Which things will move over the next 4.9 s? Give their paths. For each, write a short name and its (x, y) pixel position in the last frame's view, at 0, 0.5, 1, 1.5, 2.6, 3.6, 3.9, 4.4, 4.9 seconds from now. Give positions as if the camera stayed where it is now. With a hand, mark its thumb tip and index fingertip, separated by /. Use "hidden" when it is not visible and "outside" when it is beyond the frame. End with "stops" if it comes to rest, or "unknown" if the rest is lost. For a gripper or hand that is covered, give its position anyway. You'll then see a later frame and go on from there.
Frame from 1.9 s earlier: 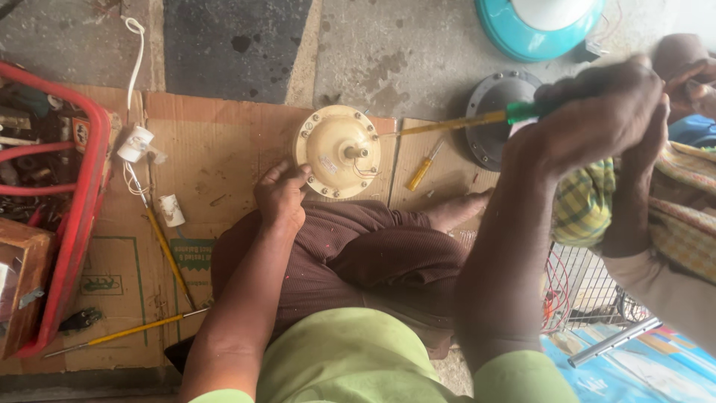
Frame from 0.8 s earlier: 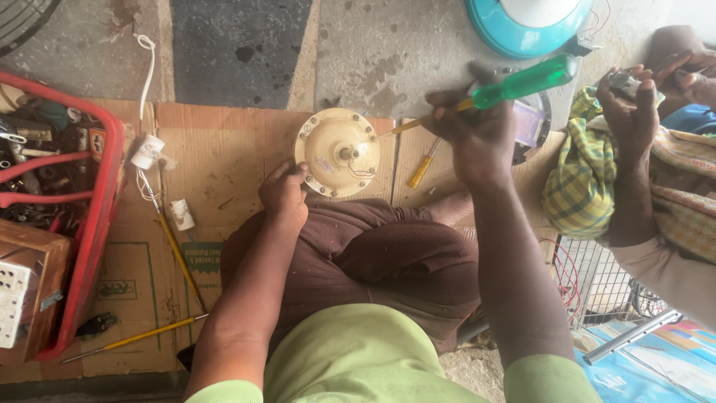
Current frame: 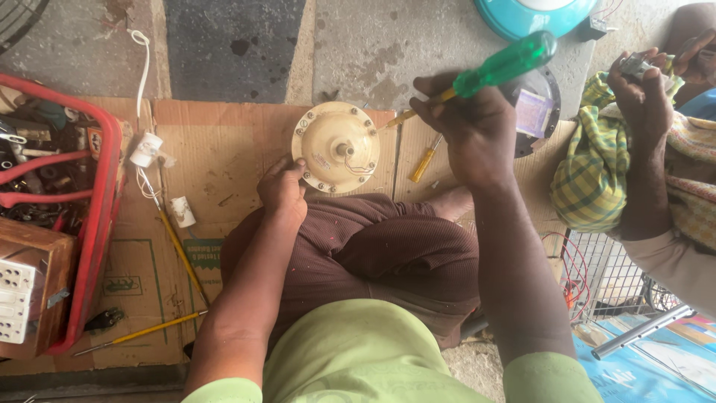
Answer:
long green-handled screwdriver with yellow shaft: (446, 95) (493, 100) (488, 137) (470, 126) (454, 111) (435, 95) (452, 103) (453, 98) (445, 100)
left hand: (303, 160)/(296, 151) (302, 125)/(295, 133) (304, 157)/(305, 155) (305, 156)/(307, 154) (306, 156)/(309, 157) (310, 162)/(309, 158) stops
right hand: (432, 105)/(434, 85) (475, 103)/(501, 69) (532, 127)/(645, 86) (507, 131)/(587, 100) (588, 50)/(540, 85) outside/(451, 18) (506, 75)/(503, 82) (436, 114)/(456, 82) (422, 116)/(436, 84)

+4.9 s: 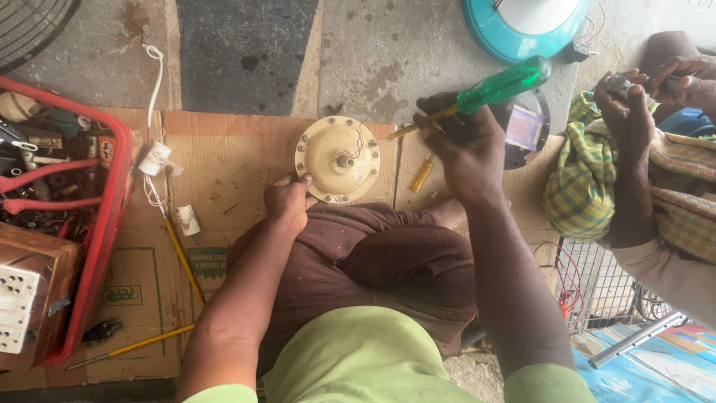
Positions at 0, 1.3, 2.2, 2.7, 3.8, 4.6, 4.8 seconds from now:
long green-handled screwdriver with yellow shaft: (445, 113) (482, 152) (451, 142) (453, 132) (465, 129) (463, 123) (464, 132)
right hand: (423, 128)/(436, 98) (519, 147)/(601, 115) (484, 141)/(537, 112) (580, 84)/(543, 106) (596, 83)/(566, 89) (506, 83)/(526, 89) (518, 123)/(534, 118)

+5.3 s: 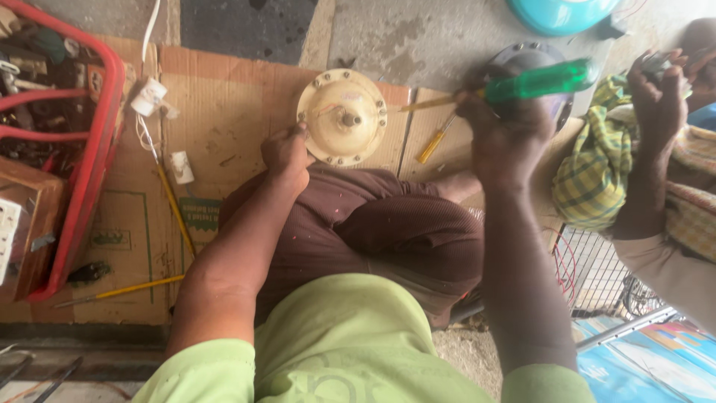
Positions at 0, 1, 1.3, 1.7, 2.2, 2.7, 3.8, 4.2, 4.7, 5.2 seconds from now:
long green-handled screwdriver with yellow shaft: (468, 96) (450, 110) (435, 124) (456, 126) (455, 138) (444, 159) stops
bunch of small metal screws: hidden hidden hidden hidden hidden hidden hidden (282, 106) (282, 154) (284, 152)
left hand: (304, 119)/(309, 121) (297, 118)/(304, 120) (294, 120)/(296, 116) (315, 144)/(313, 142) (291, 129)/(294, 124) (300, 99)/(298, 89) (329, 82)/(319, 86) (280, 86)/(281, 89) (276, 142)/(282, 128) (275, 138)/(283, 125)
right hand: (466, 101)/(486, 79) (437, 114)/(455, 88) (428, 134)/(443, 114) (462, 133)/(470, 112) (451, 136)/(450, 115) (377, 144)/(383, 140) (374, 147)/(375, 146) (382, 146)/(383, 142) (371, 138)/(372, 140) (365, 140)/(370, 141)

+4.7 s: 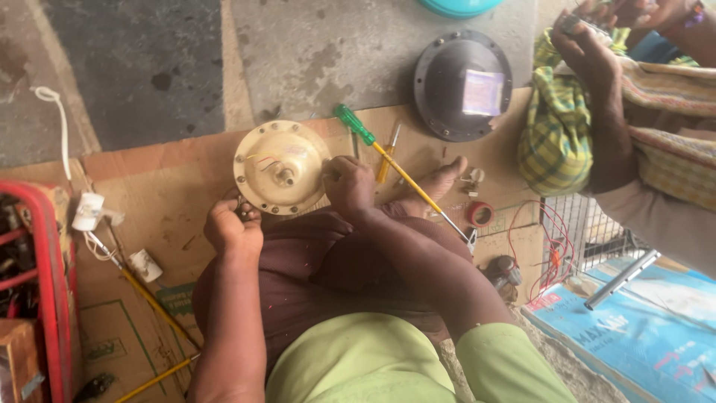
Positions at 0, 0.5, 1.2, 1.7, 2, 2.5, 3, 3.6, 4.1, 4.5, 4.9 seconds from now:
cream ceiling fan motor housing: (282, 168) (282, 168) (282, 168) (282, 168) (282, 168) (283, 162) (296, 167) (297, 169) (300, 169) (290, 170) (282, 149)
long green-handled screwdriver with yellow shaft: (403, 174) (403, 174) (403, 174) (396, 156) (385, 151) (401, 170) stops
bunch of small metal screws: (245, 212) (245, 209) (302, 224) (221, 218) (208, 219) (185, 222) (161, 225) stops
left hand: (236, 199)/(238, 183) (234, 196)/(238, 180) (290, 202)/(306, 209) (222, 209)/(216, 202) (170, 207)/(171, 210) (186, 174)/(192, 173) (267, 165)/(271, 160) (272, 174)/(263, 162) (267, 175)/(264, 162) (286, 172)/(266, 157) (289, 150)/(279, 135)
right hand: (328, 167)/(329, 169) (322, 170)/(327, 169) (371, 174)/(354, 178) (392, 136)/(400, 151) (384, 158)/(396, 134) (327, 131)/(323, 123) (339, 145)/(332, 122) (331, 173)/(335, 129) (338, 168)/(344, 132) (351, 118)/(327, 130) (325, 141)/(335, 107)

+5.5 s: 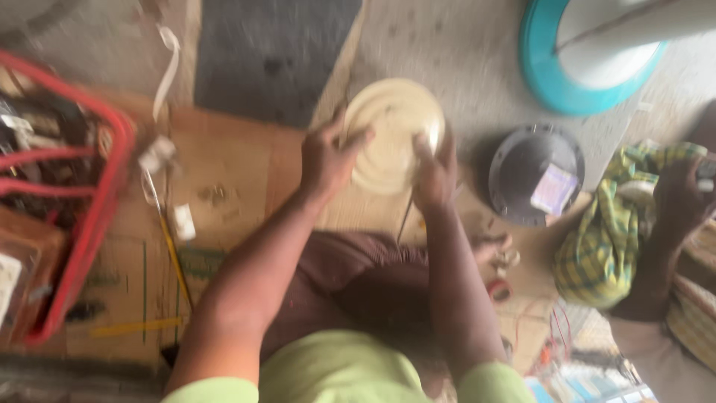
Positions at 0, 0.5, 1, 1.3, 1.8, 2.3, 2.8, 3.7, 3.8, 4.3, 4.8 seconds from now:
cream ceiling fan motor housing: (393, 134) (412, 139) (419, 141) (424, 141) (395, 134) (394, 142) (401, 157) (355, 178) (352, 178) (340, 179) (343, 179)
left hand: (371, 133)/(342, 102) (386, 156)/(358, 104) (402, 144)/(369, 93) (398, 144)/(369, 93) (367, 131)/(352, 103) (366, 145)/(353, 111) (375, 172)/(367, 141) (332, 188)/(323, 168) (329, 188)/(321, 168) (312, 192)/(304, 172) (316, 199)/(308, 176)
right hand: (419, 137)/(434, 115) (449, 154)/(464, 118) (457, 150)/(455, 121) (448, 159)/(462, 122) (418, 142)/(436, 118) (415, 152)/(436, 121) (433, 160)/(420, 132) (368, 172)/(362, 150) (369, 170)/(363, 150) (363, 173)/(352, 159) (345, 187)/(363, 159)

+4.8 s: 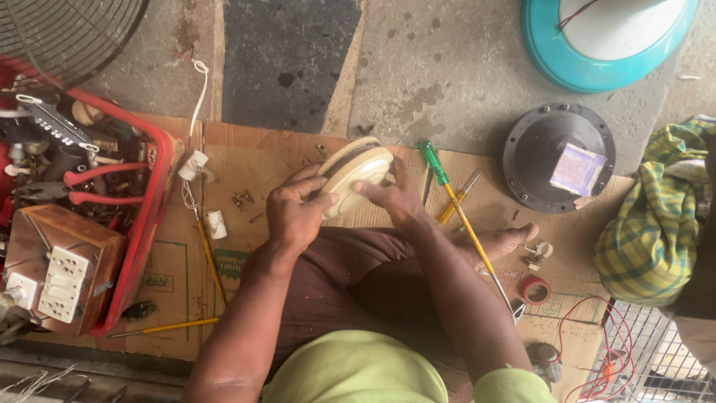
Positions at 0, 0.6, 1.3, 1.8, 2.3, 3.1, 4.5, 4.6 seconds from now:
cream ceiling fan motor housing: (355, 176) (356, 172) (369, 170) (363, 168) (356, 166) (352, 163) (373, 179) (369, 182)
left hand: (332, 197)/(324, 176) (342, 184)/(330, 168) (362, 194)/(355, 177) (352, 177)/(343, 161) (343, 170)/(331, 154) (338, 159)/(330, 146) (357, 199)/(352, 181) (342, 200)/(323, 177)
right hand: (358, 184)/(379, 159) (380, 174)/(389, 148) (354, 201)/(392, 161) (368, 224)/(369, 205) (354, 204)/(380, 161) (347, 237)/(340, 198) (385, 181)/(410, 150) (386, 186)/(409, 155)

